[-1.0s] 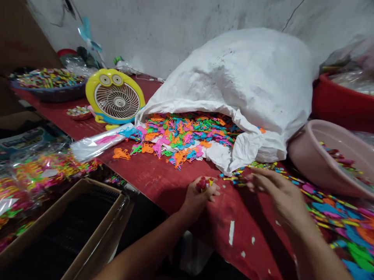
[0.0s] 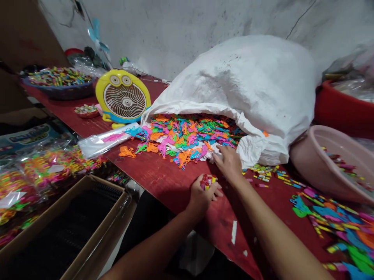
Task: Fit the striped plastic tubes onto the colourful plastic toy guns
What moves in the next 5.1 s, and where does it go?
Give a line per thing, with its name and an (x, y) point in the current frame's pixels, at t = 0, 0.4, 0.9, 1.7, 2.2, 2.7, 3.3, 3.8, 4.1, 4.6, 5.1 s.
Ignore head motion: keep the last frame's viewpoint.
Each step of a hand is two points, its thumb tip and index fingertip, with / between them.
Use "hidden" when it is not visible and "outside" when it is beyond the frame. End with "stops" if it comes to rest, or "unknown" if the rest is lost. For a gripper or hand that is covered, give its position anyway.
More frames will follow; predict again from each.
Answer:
bunch of striped tubes: (207, 181) (203, 176) (207, 183) (228, 201) (229, 200) (230, 202) (233, 204) (200, 178) (198, 177) (194, 175) (203, 182)
orange toy gun: (209, 148) (210, 155) (226, 184) (257, 199) (255, 200) (253, 200) (263, 200) hidden hidden hidden hidden
orange and blue toy gun pair: hidden hidden hidden hidden hidden hidden hidden (195, 156) (195, 156) (205, 158) (219, 185)
left hand: (220, 181)/(215, 181) (215, 175)/(211, 178) (222, 186)/(214, 182) (248, 208)/(243, 212) (248, 208)/(238, 214) (247, 211)/(238, 216) (246, 211)/(242, 212) (212, 177)/(210, 177) (210, 178)/(210, 177) (205, 173)/(207, 175) (217, 183)/(215, 191)
right hand: (214, 154)/(215, 148) (216, 159)/(210, 153) (235, 193)/(241, 174) (251, 206)/(248, 212) (250, 207)/(246, 211) (248, 209)/(246, 208) (261, 206)/(256, 219) unknown

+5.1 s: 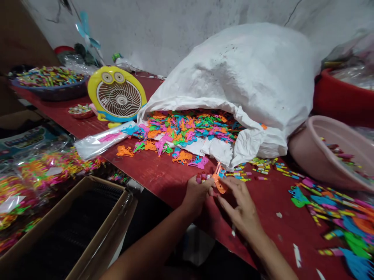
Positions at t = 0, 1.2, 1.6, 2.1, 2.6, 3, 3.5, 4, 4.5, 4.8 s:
bunch of striped tubes: (202, 178) (219, 191) (221, 192) (221, 192) (223, 196) (226, 200) (204, 178) (195, 181) (217, 185) (222, 188)
orange and blue toy gun pair: (218, 180) (246, 193) (246, 194) (247, 197) (245, 195) (245, 194) hidden hidden hidden hidden
pink and blue toy gun pair: (199, 162) (199, 162) (199, 162) (199, 162) (199, 162) (199, 162) (199, 162) (197, 162) (242, 183) (253, 192)
left hand: (216, 178)/(214, 186) (232, 197)/(223, 198) (232, 198)/(222, 198) (234, 198)/(223, 199) (229, 197)/(228, 202) (234, 202)/(233, 204) (215, 182)/(212, 175) (209, 181)/(206, 180) (229, 188)/(227, 187) (236, 192)/(236, 193)
right hand: (222, 194)/(223, 180) (237, 198)/(238, 201) (237, 200)/(238, 203) (238, 202)/(238, 205) (238, 199)/(237, 204) (237, 195)/(235, 201) unknown

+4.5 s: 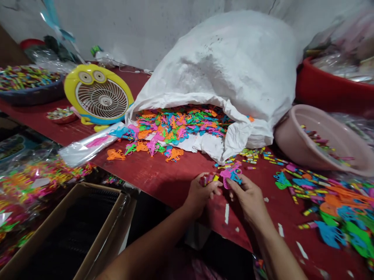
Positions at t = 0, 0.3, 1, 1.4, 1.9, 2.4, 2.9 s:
bunch of striped tubes: (208, 180) (214, 182) (216, 187) (205, 179) (191, 178) (172, 178) (208, 182)
pink and blue toy gun pair: (231, 175) (241, 182) (237, 180) hidden hidden hidden hidden
orange toy gun: (175, 154) (175, 154) (175, 154) (175, 154) (175, 154) (190, 160) (230, 176)
left hand: (219, 181)/(218, 180) (226, 184)/(227, 185) (226, 185)/(227, 182) (216, 178)/(215, 176) (198, 174)/(199, 178) (180, 171)/(183, 173) (220, 182)/(219, 188)
right hand: (227, 179)/(226, 180) (237, 185)/(236, 188) (233, 184)/(235, 191) unknown

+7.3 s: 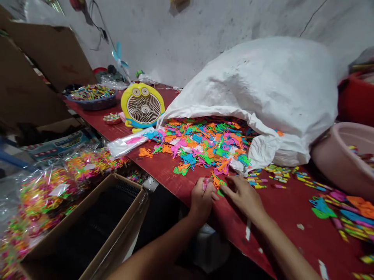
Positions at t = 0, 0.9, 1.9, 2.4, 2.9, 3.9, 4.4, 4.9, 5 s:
bunch of striped tubes: (206, 185) (228, 192) (246, 201) (256, 208) (230, 191) (229, 190) (239, 195) (249, 201) (249, 202)
green and orange toy gun pair: (219, 184) (246, 198) (270, 199) (281, 203) hidden hidden hidden hidden hidden
pink and orange toy gun pair: (222, 167) (222, 167) (222, 167) (222, 167) (222, 167) (247, 192) (275, 211) (269, 205) (268, 204)
left hand: (211, 181)/(212, 183) (236, 193)/(234, 199) (253, 203)/(253, 207) (263, 212)/(263, 210) (236, 191)/(239, 186) (240, 191)/(237, 200) unknown
right hand: (224, 184)/(226, 181) (248, 200)/(244, 194) (263, 209)/(261, 214) (278, 210)/(275, 222) (292, 195)/(289, 187) (253, 203)/(250, 190) (272, 215)/(262, 203) (264, 209)/(264, 215) (264, 210)/(266, 219)

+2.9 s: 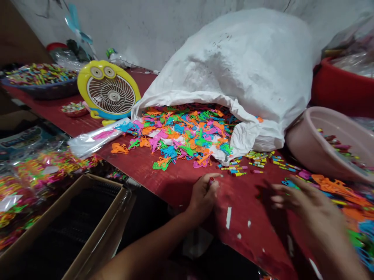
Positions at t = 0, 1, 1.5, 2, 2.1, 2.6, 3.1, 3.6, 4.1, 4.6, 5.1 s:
bunch of striped tubes: (210, 182) (210, 182) (219, 186) (229, 191) (229, 192) (233, 198) hidden hidden hidden hidden hidden
pink and orange toy gun pair: (202, 161) (227, 183) (252, 200) (247, 194) (247, 194) (251, 198) hidden hidden hidden hidden hidden
orange and blue toy gun pair: hidden (214, 167) (214, 167) (214, 167) (214, 167) (214, 167) (214, 167) (214, 167) (209, 165) (215, 168) (230, 174)
striped plastic tube: hidden hidden hidden hidden hidden hidden hidden (230, 180) (224, 179) (217, 177) (211, 176)
left hand: (216, 182)/(220, 176) (221, 182)/(217, 191) unknown
right hand: (268, 180)/(266, 172) (232, 193)/(230, 179) (249, 203)/(241, 191) (243, 197)/(242, 203) (243, 198)/(244, 206) (251, 198)/(251, 210) (341, 209)/(340, 201) (236, 186)/(233, 190) (217, 176)/(211, 168) (223, 173)/(215, 166) (228, 175)/(225, 176)

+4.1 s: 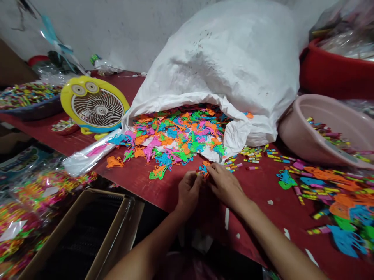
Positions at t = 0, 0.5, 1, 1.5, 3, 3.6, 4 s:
orange and blue toy gun pair: (205, 169) (209, 171) (225, 177) (238, 187) hidden hidden hidden
striped plastic tube: (219, 182) (212, 182) (205, 181) (221, 185) hidden hidden hidden
small bunch of striped tubes: hidden hidden hidden hidden hidden (211, 180) (219, 181)
left hand: (201, 175)/(201, 180) (207, 176)/(203, 183) (210, 182)/(210, 183) (225, 188)/(225, 187) (197, 166)/(197, 166) (217, 183)/(218, 184) (227, 181)/(220, 188)
right hand: (212, 179)/(207, 171) (218, 176)/(210, 169) (222, 178)/(220, 179) (235, 192)/(235, 197) (301, 194)/(297, 186) (247, 187)/(243, 187) (229, 191)/(227, 195)

